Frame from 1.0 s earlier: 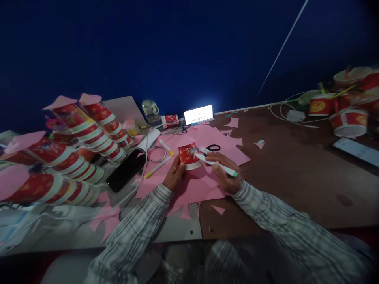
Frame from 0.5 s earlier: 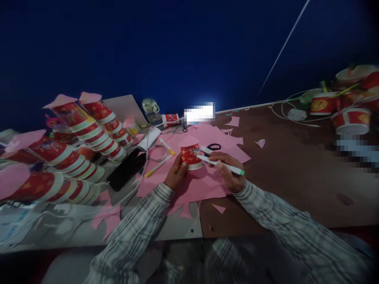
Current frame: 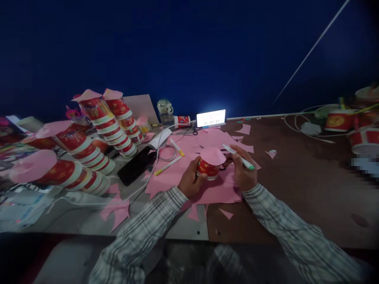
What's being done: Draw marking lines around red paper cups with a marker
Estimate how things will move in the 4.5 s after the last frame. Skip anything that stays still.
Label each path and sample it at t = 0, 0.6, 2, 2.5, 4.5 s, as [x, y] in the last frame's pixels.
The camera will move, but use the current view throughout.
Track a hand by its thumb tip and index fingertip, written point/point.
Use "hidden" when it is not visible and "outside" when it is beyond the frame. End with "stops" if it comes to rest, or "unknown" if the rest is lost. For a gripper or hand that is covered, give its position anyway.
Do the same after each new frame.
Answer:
red paper cup with pink paper roof: [210, 163] [200, 158] stops
white marker with green end: [239, 157] [220, 163] [229, 169] [226, 171] hidden
left hand: [207, 174]/[204, 155] [194, 168]/[193, 157] [208, 178]/[211, 170] [208, 180]/[210, 175] unknown
right hand: [235, 153]/[230, 147] [212, 169]/[210, 153] [231, 165]/[224, 168] [223, 168]/[218, 172] [237, 155]/[218, 156]

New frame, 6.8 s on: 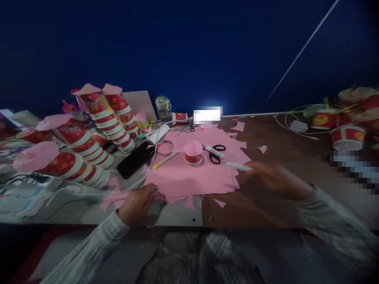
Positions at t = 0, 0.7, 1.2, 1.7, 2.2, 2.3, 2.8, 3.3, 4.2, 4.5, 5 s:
red paper cup with pink paper roof: [193, 152] [194, 152] [200, 152] [201, 152] [197, 150] stops
white marker with orange end: [242, 167] [215, 156] [217, 150] [217, 152] [229, 160] [227, 161] [222, 163] stops
blue marker cap: [154, 191] [178, 168] [191, 156] [192, 160] [188, 158] stops
left hand: [162, 192]/[164, 197] [190, 163]/[184, 152] [202, 160]/[196, 148] [208, 166]/[202, 150] unknown
right hand: [239, 176]/[235, 177] [204, 162]/[211, 152] [204, 157]/[210, 144] [205, 157]/[210, 145] [230, 161]/[216, 150] [223, 162]/[213, 152] [214, 161]/[210, 153] stops

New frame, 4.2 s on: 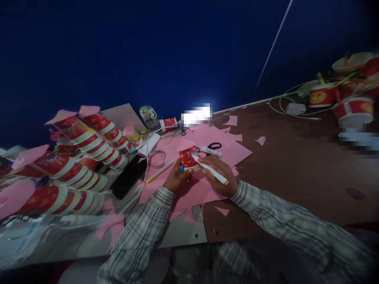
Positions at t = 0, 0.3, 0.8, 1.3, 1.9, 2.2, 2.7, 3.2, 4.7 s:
white marker with orange end: [211, 170] [211, 172] [213, 171] [214, 169] [218, 167] [219, 163] [218, 165] [218, 164] [216, 167]
right hand: [203, 169]/[197, 162] [204, 171]/[197, 164] [205, 170]/[198, 162] [206, 169]/[199, 162] [210, 166]/[202, 161] [212, 160]/[205, 158] [208, 162]/[203, 158] [206, 163]/[203, 159] [205, 166]/[201, 162]

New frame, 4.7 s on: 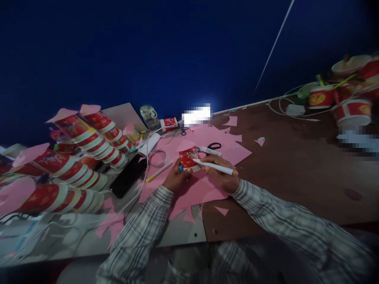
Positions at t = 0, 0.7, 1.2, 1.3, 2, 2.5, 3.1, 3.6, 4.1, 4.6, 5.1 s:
white marker with orange end: [216, 166] [216, 168] [219, 162] [218, 164] [220, 163] [222, 162] [221, 161] [221, 162] [220, 162] [219, 165] [222, 161]
blue marker cap: [181, 169] [180, 169] [180, 168] [179, 168] [179, 168] [178, 168] [186, 179] [187, 195] stops

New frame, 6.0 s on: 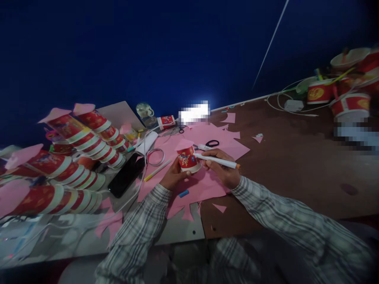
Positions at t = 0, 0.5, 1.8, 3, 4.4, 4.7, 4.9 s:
white marker with orange end: [218, 161] [216, 161] [215, 164] [213, 166] [214, 162] [213, 163] [210, 168]
right hand: [205, 159]/[201, 157] [204, 161]/[201, 159] [204, 162]/[201, 161] [201, 166]/[197, 164] [202, 162]/[199, 160] [201, 162]/[198, 160] [198, 168]/[196, 165]

